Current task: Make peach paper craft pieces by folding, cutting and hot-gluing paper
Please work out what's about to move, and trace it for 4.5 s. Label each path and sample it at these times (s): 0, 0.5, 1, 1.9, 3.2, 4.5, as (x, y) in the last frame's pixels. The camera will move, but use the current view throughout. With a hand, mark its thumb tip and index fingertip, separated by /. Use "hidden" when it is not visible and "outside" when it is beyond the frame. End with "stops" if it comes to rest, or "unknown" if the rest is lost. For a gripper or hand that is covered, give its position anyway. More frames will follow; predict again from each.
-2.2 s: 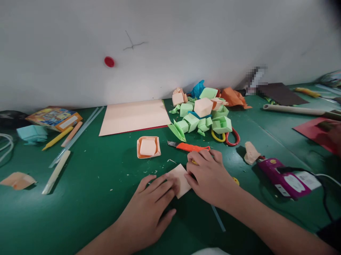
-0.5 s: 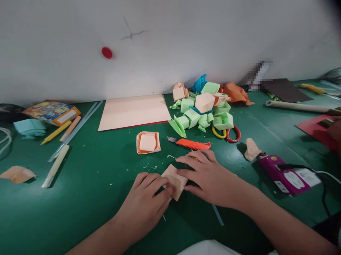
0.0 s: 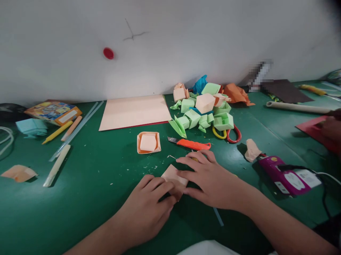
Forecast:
small peach paper piece: (175, 181) (175, 181) (175, 181) (168, 189) (164, 189) (165, 182)
yellow hot glue gun: (205, 175) (205, 175) (205, 175) (209, 178) (230, 173) (230, 170)
left hand: (172, 202)/(176, 204) (173, 213)/(181, 204) (168, 208)/(180, 204) (162, 207)/(174, 200) (165, 198)/(167, 194) (152, 186)/(153, 193)
right hand: (183, 188)/(178, 176) (181, 185)/(181, 176) (191, 178)/(187, 175) (217, 180)/(201, 155) (219, 179)/(204, 164) (173, 178)/(177, 183)

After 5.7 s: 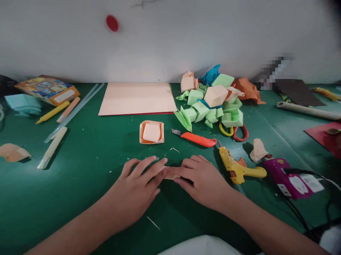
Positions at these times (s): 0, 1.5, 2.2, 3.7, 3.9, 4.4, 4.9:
small peach paper piece: (169, 174) (168, 168) (167, 168) (168, 168) (169, 168) (163, 167) (162, 169)
left hand: (158, 185)/(168, 172) (158, 166)/(163, 167) (155, 177)/(164, 167) (146, 193)/(163, 170) (160, 193)/(163, 170) (156, 175)/(162, 157) (154, 169)/(162, 163)
right hand: (176, 177)/(167, 172) (178, 165)/(176, 167) (176, 166)/(170, 169) (185, 176)/(174, 167) (186, 174)/(176, 170) (172, 170)/(170, 169) (170, 165)/(169, 168)

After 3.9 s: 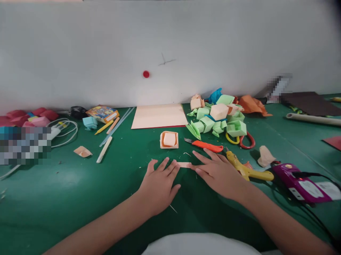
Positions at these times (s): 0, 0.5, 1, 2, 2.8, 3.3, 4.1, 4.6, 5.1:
left hand: (178, 183)/(180, 167) (174, 170)/(178, 155) (173, 165)/(179, 160) (177, 168)/(181, 171) (176, 167)/(182, 168) (177, 169)/(184, 170) (179, 169)/(184, 169) (180, 171)/(185, 172) (180, 171)/(186, 173)
right hand: (198, 169)/(190, 168) (187, 167)/(185, 166) (185, 162)/(184, 165) (183, 171)/(182, 174) (185, 168)/(188, 173) (188, 166)/(187, 171) (189, 166)/(189, 170) (189, 169)/(188, 172) (187, 170)/(188, 174)

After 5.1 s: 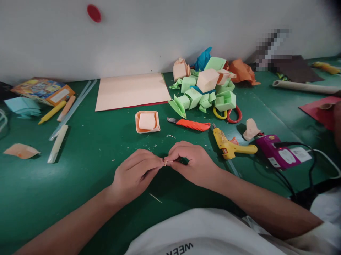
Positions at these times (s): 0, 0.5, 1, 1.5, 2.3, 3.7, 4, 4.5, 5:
left hand: (159, 164)/(165, 166) (155, 160)/(161, 163) (162, 166)/(166, 170) (161, 164)/(164, 168) (161, 163)/(163, 160) (161, 168)/(161, 171) (160, 167)/(157, 176) (162, 167)/(154, 171) (162, 171)/(155, 174)
right hand: (168, 160)/(169, 166) (166, 165)/(165, 171) (168, 161)/(167, 165) (167, 163)/(167, 167) (167, 164)/(167, 167) (168, 168)/(168, 173) (166, 169)/(168, 173) (165, 172)/(168, 173) (166, 172)/(167, 175)

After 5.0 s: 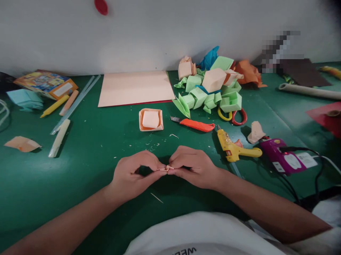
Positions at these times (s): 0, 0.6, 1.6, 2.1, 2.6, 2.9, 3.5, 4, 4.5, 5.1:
small peach paper piece: (168, 168) (167, 165) (164, 164) (165, 163) (162, 159) (162, 162) (162, 162) (162, 155) (162, 160) (162, 159)
yellow hot glue gun: (232, 149) (232, 149) (232, 149) (232, 149) (232, 149) (232, 149) (231, 149) (231, 158) (192, 153) (189, 155)
left hand: (165, 170)/(158, 173) (167, 164)/(168, 163) (165, 161)/(154, 154) (166, 165)/(169, 159) (161, 162)/(163, 154) (162, 164)/(165, 157) (155, 161)/(160, 155) (158, 161)/(159, 153) (158, 161)/(161, 156) (156, 160)/(160, 155)
right hand: (169, 172)/(170, 175) (167, 171)/(167, 171) (162, 167)/(168, 171) (167, 165)/(175, 166) (171, 159)/(172, 164) (174, 158)/(167, 152) (243, 156)/(233, 142) (221, 170)/(219, 163) (193, 165)/(191, 164) (187, 163)/(194, 165)

